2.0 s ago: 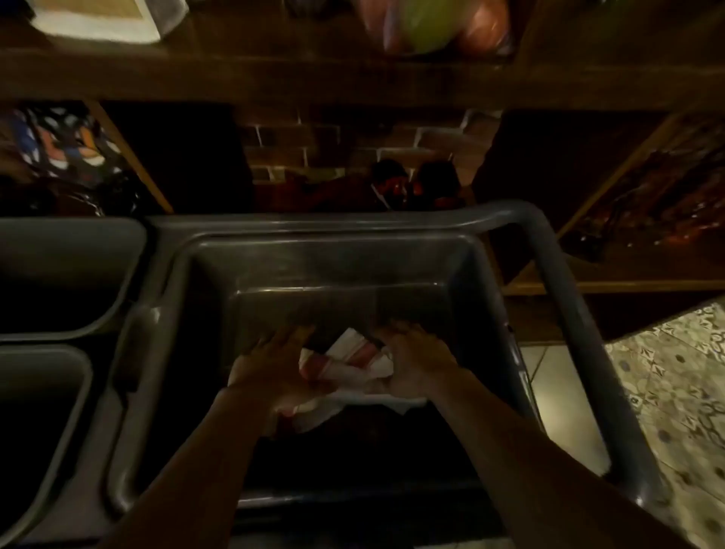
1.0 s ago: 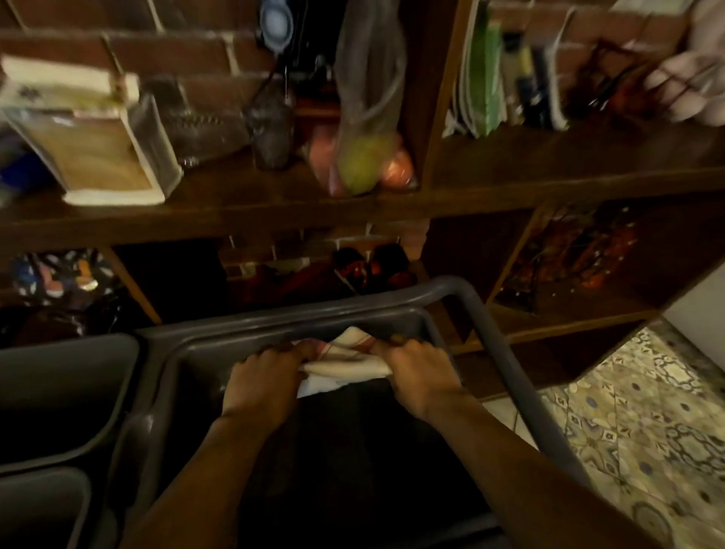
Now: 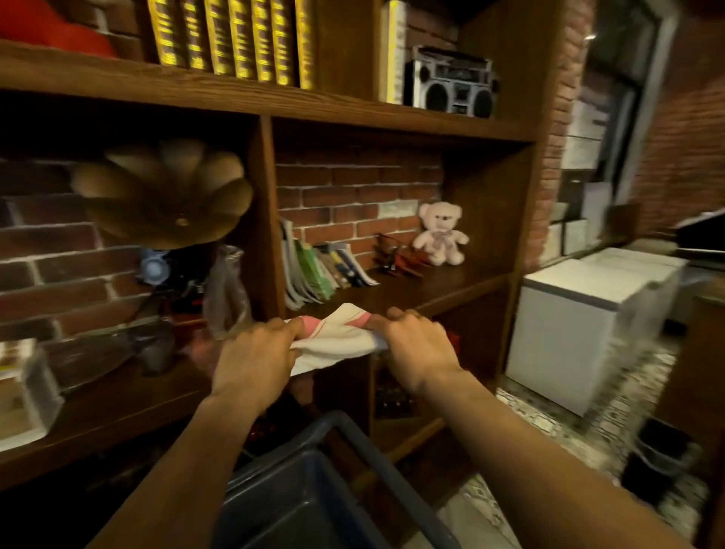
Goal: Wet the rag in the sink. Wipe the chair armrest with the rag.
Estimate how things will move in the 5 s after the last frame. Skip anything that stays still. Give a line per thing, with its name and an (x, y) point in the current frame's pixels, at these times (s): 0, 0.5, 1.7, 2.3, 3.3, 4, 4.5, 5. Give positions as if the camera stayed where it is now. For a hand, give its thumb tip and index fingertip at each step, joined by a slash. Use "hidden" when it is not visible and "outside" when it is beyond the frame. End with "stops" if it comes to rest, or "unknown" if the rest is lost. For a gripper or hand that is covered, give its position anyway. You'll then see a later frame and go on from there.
white rag with pink stripes: (334, 337) (582, 361) outside outside outside outside outside outside
left hand: (301, 347)/(310, 327) (553, 354)/(562, 340) outside outside outside outside outside outside
right hand: (390, 348)/(364, 314) (640, 384)/(614, 340) outside outside outside outside outside outside

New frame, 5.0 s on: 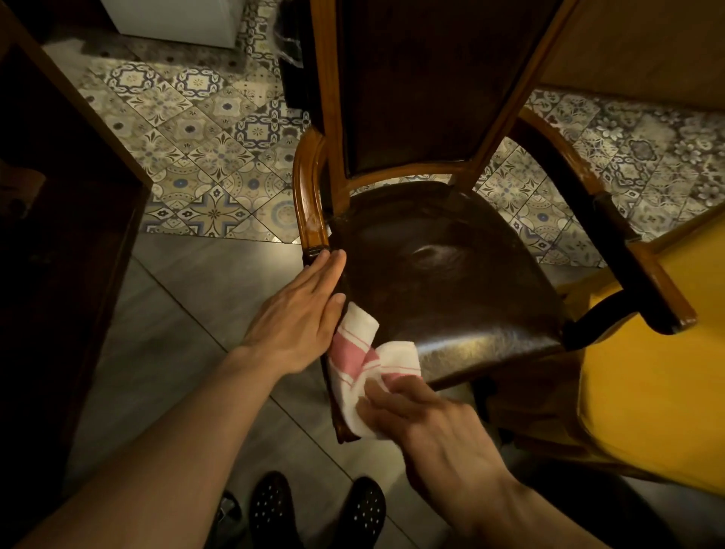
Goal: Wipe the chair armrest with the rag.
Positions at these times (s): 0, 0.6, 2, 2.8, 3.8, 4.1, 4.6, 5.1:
white rag with pink stripes: (368, 364) (395, 238) (285, 164) (294, 212) (366, 237) (446, 153) (696, 133) (715, 153)
left hand: (340, 290)/(340, 245) (350, 301)/(344, 254) (360, 315)/(339, 257) (364, 312)/(338, 259) (341, 238)/(356, 206) (424, 165)/(469, 111) (665, 141)/outside (668, 160)/outside
right hand: (395, 435)/(353, 401) (455, 243)/(442, 226) (330, 197)/(280, 157) (333, 252)/(290, 218) (381, 255)/(357, 213) (459, 186)/(453, 134) (689, 172)/(724, 122) (702, 185)/outside

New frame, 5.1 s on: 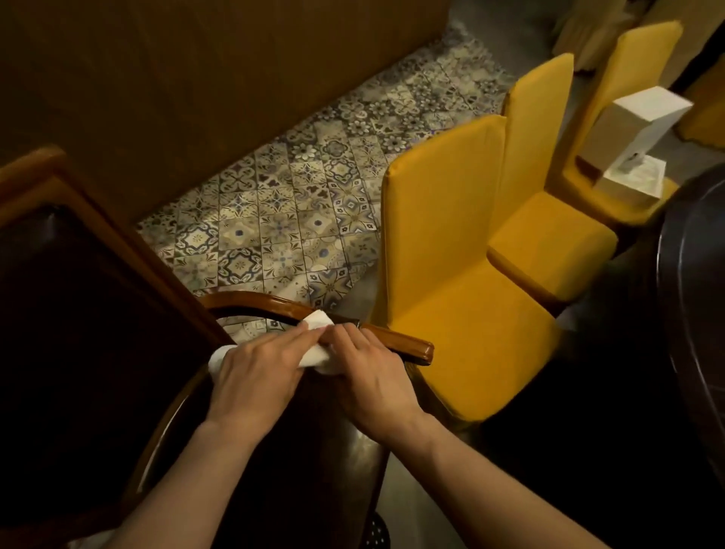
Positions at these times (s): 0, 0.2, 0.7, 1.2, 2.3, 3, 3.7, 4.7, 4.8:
white rag with pink stripes: (316, 345) (332, 337) (374, 313) (385, 330) (403, 346) (399, 344) (386, 336) (282, 312) (282, 311)
left hand: (297, 370)/(322, 325) (309, 365)/(334, 323) (354, 325)/(356, 298) (357, 321)/(352, 296) (356, 322)/(352, 297) (359, 320)/(347, 291) (385, 339)/(402, 309) (289, 336)/(313, 294) (287, 334)/(311, 294)
right hand: (329, 373)/(321, 336) (343, 364)/(336, 330) (373, 355)/(361, 315) (366, 359)/(359, 326) (399, 363)/(404, 335) (375, 355)/(379, 322) (391, 358)/(404, 301) (326, 360)/(357, 305) (324, 361)/(357, 305)

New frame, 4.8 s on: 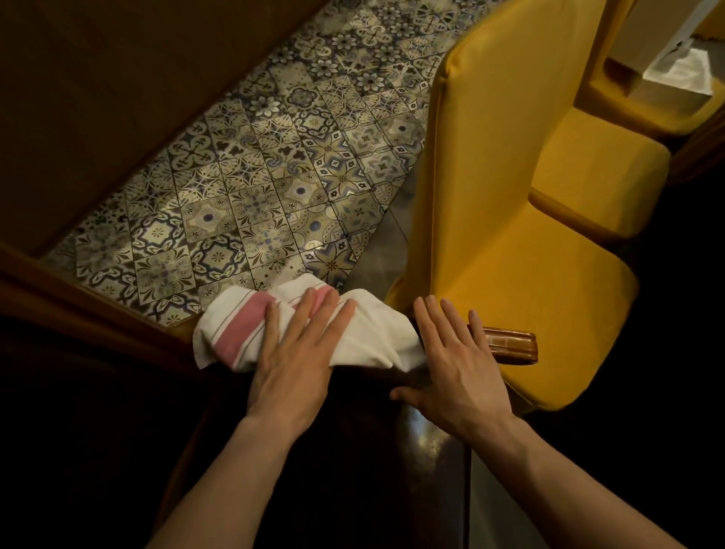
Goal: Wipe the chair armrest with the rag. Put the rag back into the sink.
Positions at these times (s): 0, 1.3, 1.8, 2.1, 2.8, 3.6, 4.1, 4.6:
white rag with pink stripes: (306, 327) (326, 331) (362, 336) (425, 333) (540, 327) hidden hidden hidden
left hand: (319, 360)/(345, 295) (335, 362)/(343, 297) (385, 358)/(412, 314) (417, 366)/(434, 314) (424, 364)/(478, 287) unknown
right hand: (386, 391)/(419, 299) (397, 401)/(431, 290) (401, 399)/(422, 284) (436, 365)/(432, 266) (652, 358)/(672, 277) unknown

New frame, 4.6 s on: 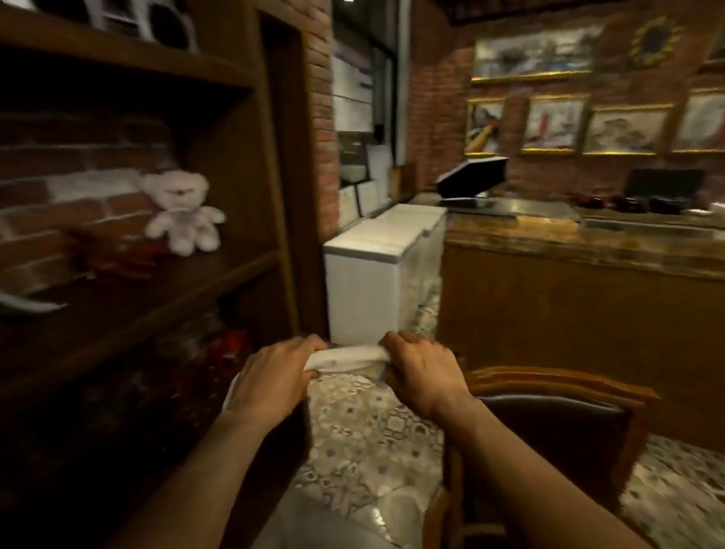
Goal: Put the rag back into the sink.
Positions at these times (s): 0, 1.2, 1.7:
white rag with pink stripes: (348, 360) outside outside
right hand: (380, 366)/(382, 344) outside outside

